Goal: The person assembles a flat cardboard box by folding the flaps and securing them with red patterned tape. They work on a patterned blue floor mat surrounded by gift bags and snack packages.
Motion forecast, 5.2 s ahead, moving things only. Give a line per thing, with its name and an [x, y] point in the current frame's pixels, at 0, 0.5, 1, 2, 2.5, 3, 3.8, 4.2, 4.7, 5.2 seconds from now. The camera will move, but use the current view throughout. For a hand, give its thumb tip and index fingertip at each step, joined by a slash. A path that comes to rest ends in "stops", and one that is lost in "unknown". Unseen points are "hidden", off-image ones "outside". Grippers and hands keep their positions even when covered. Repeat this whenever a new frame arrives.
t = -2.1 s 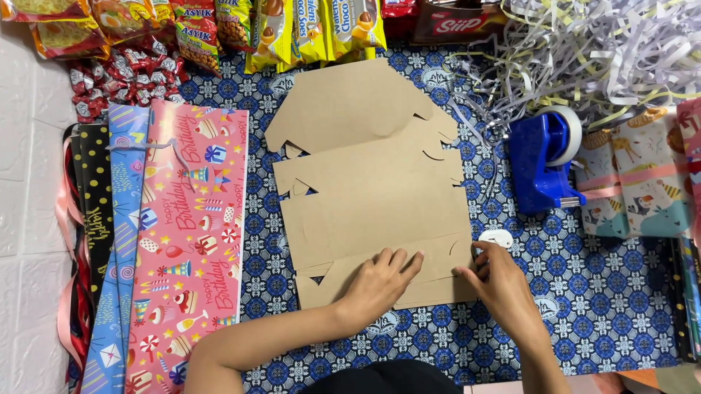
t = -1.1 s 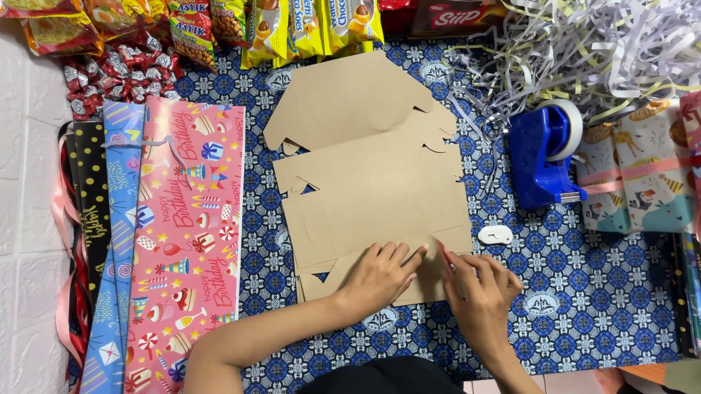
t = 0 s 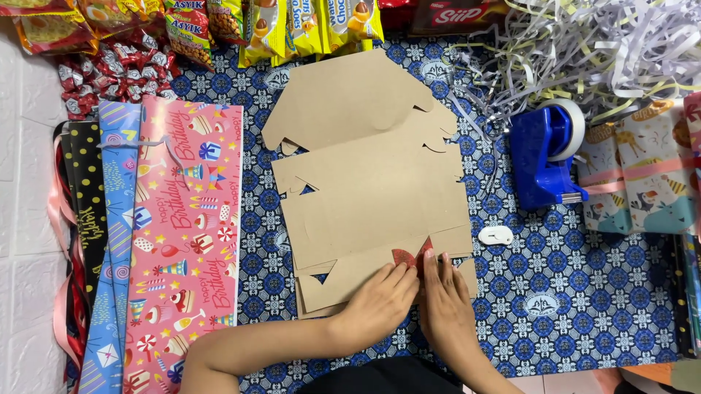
brown cardboard box blank with red patterned side: [367, 181] [367, 181] [368, 181] [386, 172] [385, 171] [387, 171] [364, 193] [367, 195] [361, 194] [358, 195]
left hand: [406, 297]/[415, 277] [396, 296]/[420, 275] [397, 291]/[421, 273] [398, 281]/[423, 263] [393, 290]/[423, 266] [393, 292]/[421, 273] [420, 269]/[417, 228] [415, 274]/[423, 229] [415, 274]/[419, 227] [419, 274]/[396, 251]
right hand: [424, 292]/[429, 256] [434, 266]/[433, 243] [432, 266]/[431, 240] [449, 292]/[437, 264] [456, 304]/[439, 274] [460, 292]/[454, 272] [444, 233]/[468, 204] [461, 224]/[472, 203] [439, 235]/[446, 210] [427, 244]/[409, 211]

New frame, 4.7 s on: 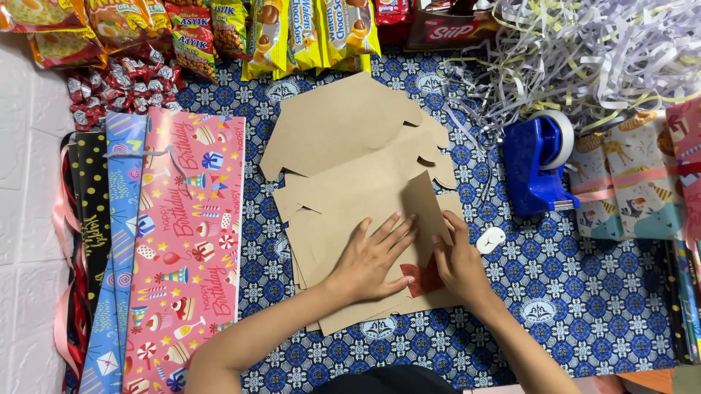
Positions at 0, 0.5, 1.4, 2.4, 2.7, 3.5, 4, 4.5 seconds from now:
left hand: [412, 280]/[416, 233] [416, 280]/[394, 257] [408, 261]/[407, 215] [413, 273]/[406, 218] stops
right hand: [436, 242]/[442, 217] [424, 251]/[406, 218] [408, 255]/[404, 232] [414, 237]/[416, 206] [412, 229]/[412, 202] [408, 212]/[408, 187] [416, 226]/[414, 207] [427, 247]/[424, 230]

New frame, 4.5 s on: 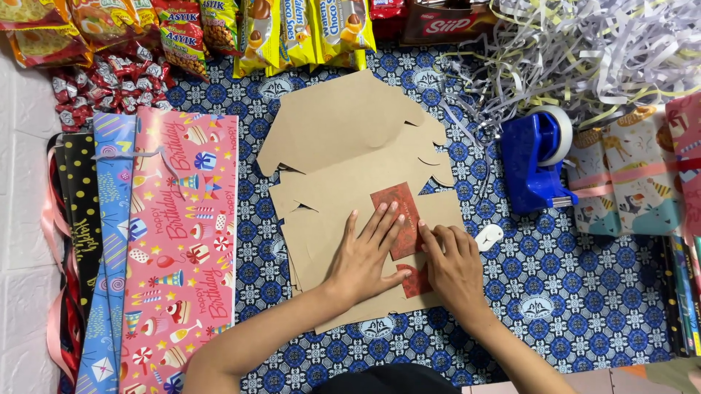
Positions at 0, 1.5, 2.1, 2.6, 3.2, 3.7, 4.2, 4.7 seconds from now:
brown cardboard box blank with red patterned side: [354, 201] [361, 235] stops
left hand: [410, 273]/[403, 217] [395, 241]/[403, 217] [391, 242]/[401, 219] [391, 243]/[399, 221] [390, 243]/[389, 206] [391, 243]/[404, 204] [392, 243]/[400, 204] [391, 239]/[397, 202]
right hand: [425, 245]/[422, 228] [444, 196]/[453, 171] [452, 195]/[456, 176] [418, 215]/[426, 184] [397, 229]/[407, 196] [397, 231]/[403, 200] [410, 215]/[411, 189] [405, 209]/[407, 177]

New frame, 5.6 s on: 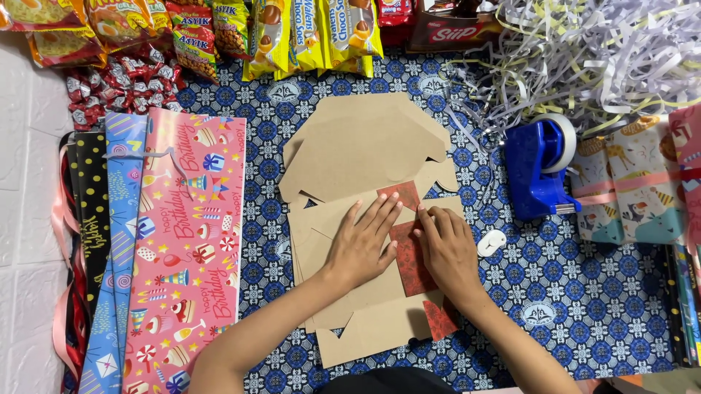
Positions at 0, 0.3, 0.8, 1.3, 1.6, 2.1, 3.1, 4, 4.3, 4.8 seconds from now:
brown cardboard box blank with red patterned side: [365, 239] [365, 238] [366, 239] [365, 239] [368, 245] [365, 265] stops
left hand: [393, 244]/[399, 205] [394, 244]/[400, 206] [394, 244]/[401, 207] [393, 244]/[402, 208] [395, 247]/[402, 213] [396, 216]/[406, 189] [397, 211]/[402, 183] [372, 187]/[389, 167] [391, 194]/[405, 169] [391, 197]/[404, 169]
right hand: [416, 229]/[420, 209] [422, 231]/[423, 215] [421, 237]/[423, 218] [414, 227]/[418, 200] [417, 211]/[417, 196] [438, 180]/[447, 166] [412, 192]/[418, 162] [407, 202]/[397, 172] [405, 205]/[396, 174] [390, 205]/[397, 178]

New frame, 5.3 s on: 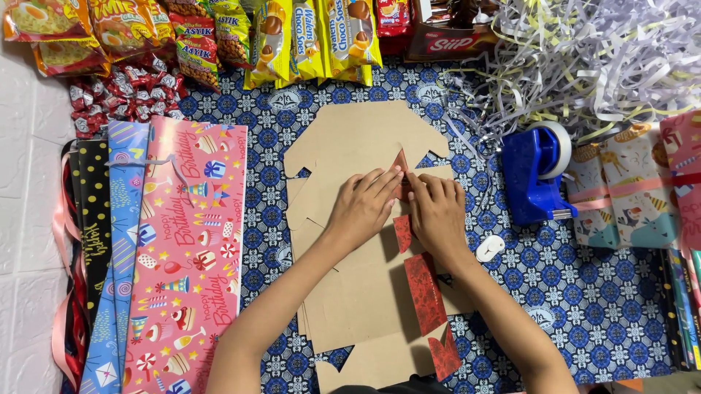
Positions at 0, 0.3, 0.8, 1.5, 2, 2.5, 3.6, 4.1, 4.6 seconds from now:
right hand: [412, 192]/[409, 175] [405, 194]/[405, 169] [401, 177]/[401, 152] [407, 185]/[405, 168] [412, 195]/[408, 181] [418, 215]/[414, 200] [408, 194]/[408, 171] [404, 184]/[404, 160] [401, 174]/[402, 150]

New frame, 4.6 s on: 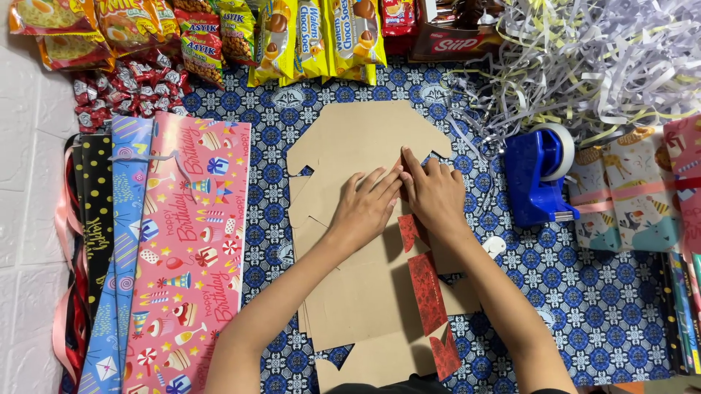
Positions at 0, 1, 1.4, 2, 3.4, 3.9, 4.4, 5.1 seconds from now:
brown cardboard box blank with red patterned side: [365, 269] [364, 271] [372, 257] [373, 258] [362, 247] stops
left hand: [395, 201]/[401, 181] [330, 186]/[309, 150] [329, 195]/[311, 174] [328, 192]/[317, 177] [319, 174]/[321, 157] [319, 175]/[321, 157] [318, 175]/[320, 157] [322, 180]/[321, 159]
right hand: [404, 174]/[405, 150] [445, 178]/[424, 158] [452, 167]/[439, 149] [371, 224]/[360, 204] [352, 208]/[344, 180] stops

